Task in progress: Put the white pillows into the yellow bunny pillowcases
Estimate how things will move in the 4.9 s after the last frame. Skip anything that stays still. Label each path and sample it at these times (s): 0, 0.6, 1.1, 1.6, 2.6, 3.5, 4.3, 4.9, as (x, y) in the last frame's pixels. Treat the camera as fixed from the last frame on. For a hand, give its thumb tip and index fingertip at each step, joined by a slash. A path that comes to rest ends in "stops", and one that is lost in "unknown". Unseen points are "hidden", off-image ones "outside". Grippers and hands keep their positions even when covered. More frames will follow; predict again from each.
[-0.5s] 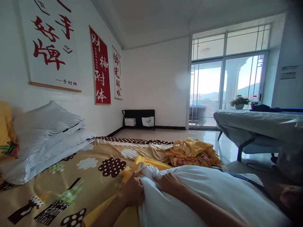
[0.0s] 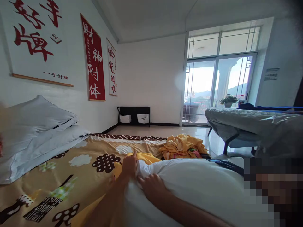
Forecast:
white pillow with dark stripe: (194, 192) (198, 195) (198, 204) (200, 212) (210, 194) (199, 186) (205, 197) (199, 201)
yellow bunny pillowcase: (118, 183) (121, 176) (124, 168) (119, 182) (131, 199) (128, 182) (124, 199) (120, 200)
left hand: (133, 160)/(136, 154) (142, 170)/(145, 162) (147, 158)/(149, 157) (149, 171)/(151, 170) (139, 177)/(137, 180) (146, 192)/(146, 190) outside (149, 221)/(149, 219)
right hand: (143, 184)/(139, 182) (152, 180)/(147, 171) (165, 197)/(153, 181) (168, 175)/(164, 165) (159, 181)/(151, 179) (155, 172)/(150, 170) (162, 204)/(155, 206) (153, 188)/(144, 177)

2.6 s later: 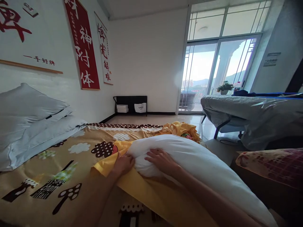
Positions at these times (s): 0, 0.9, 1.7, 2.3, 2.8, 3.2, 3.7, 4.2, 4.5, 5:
white pillow with dark stripe: (196, 169) (187, 164) (192, 172) (186, 175) (189, 179) (192, 182) (229, 185) (246, 223) outside outside
yellow bunny pillowcase: (128, 177) (125, 163) (121, 177) (117, 177) (120, 172) (119, 171) (128, 144) (129, 171) (131, 180) (135, 200)
left hand: (134, 158)/(133, 161) (141, 170)/(141, 169) (164, 199)/(161, 198) (143, 192)/(143, 190) (145, 186)/(144, 187) (152, 203)/(150, 203) (141, 151)/(144, 150) (167, 182)/(169, 182) (188, 189)/(187, 186) outside/(192, 218)
right hand: (152, 161)/(146, 160) (150, 154)/(145, 153) (155, 179)/(149, 181) (147, 167)/(138, 158) unknown

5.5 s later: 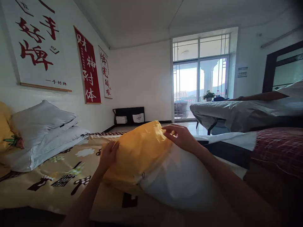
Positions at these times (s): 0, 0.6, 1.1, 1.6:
white pillow with dark stripe: (189, 177) (194, 174) (187, 178) (195, 180)
yellow bunny pillowcase: (137, 154) (136, 158) (143, 145) (143, 147)
left hand: (117, 143)/(116, 150) (112, 149)/(115, 147) (104, 137)/(104, 139) (115, 134)/(116, 134)
right hand: (167, 136)/(163, 133) (145, 128)/(149, 134) (160, 121)/(160, 126) (167, 127)/(168, 131)

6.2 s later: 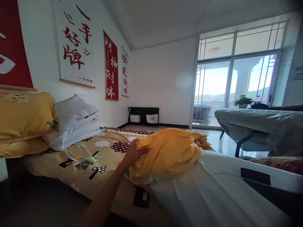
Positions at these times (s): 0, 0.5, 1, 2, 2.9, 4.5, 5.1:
white pillow with dark stripe: (218, 189) (218, 189) (206, 194) (211, 156) (218, 154) hidden (184, 164)
yellow bunny pillowcase: (163, 153) (163, 153) (159, 154) (161, 152) (157, 149) (135, 150) (129, 154)
left hand: (148, 149)/(143, 140) (148, 149)/(143, 141) (146, 147)/(143, 139) (136, 140)/(136, 140) (136, 127)/(134, 134) (128, 135)/(127, 140) (147, 173)/(151, 169)

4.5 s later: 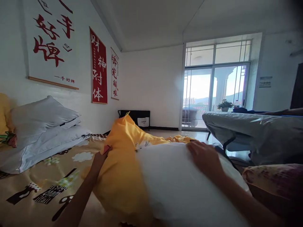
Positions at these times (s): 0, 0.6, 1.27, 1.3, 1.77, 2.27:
yellow bunny pillowcase: (121, 170) (111, 179) (110, 186) (110, 186) (115, 190) (121, 189)
left hand: (112, 151)/(111, 157) (134, 208)/(140, 200) (162, 226)/(161, 212) (162, 226)/(161, 212) outside/(162, 225) (106, 211)/(103, 212)

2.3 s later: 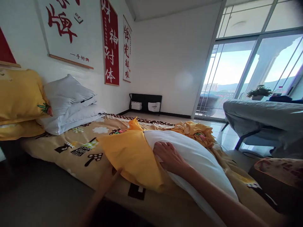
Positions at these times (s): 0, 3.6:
white pillow with dark stripe: (192, 164) (207, 164)
yellow bunny pillowcase: (133, 154) (153, 164)
left hand: (122, 166)/(119, 167) (140, 171)/(144, 162)
right hand: (159, 159)/(154, 152) (160, 144)/(164, 148)

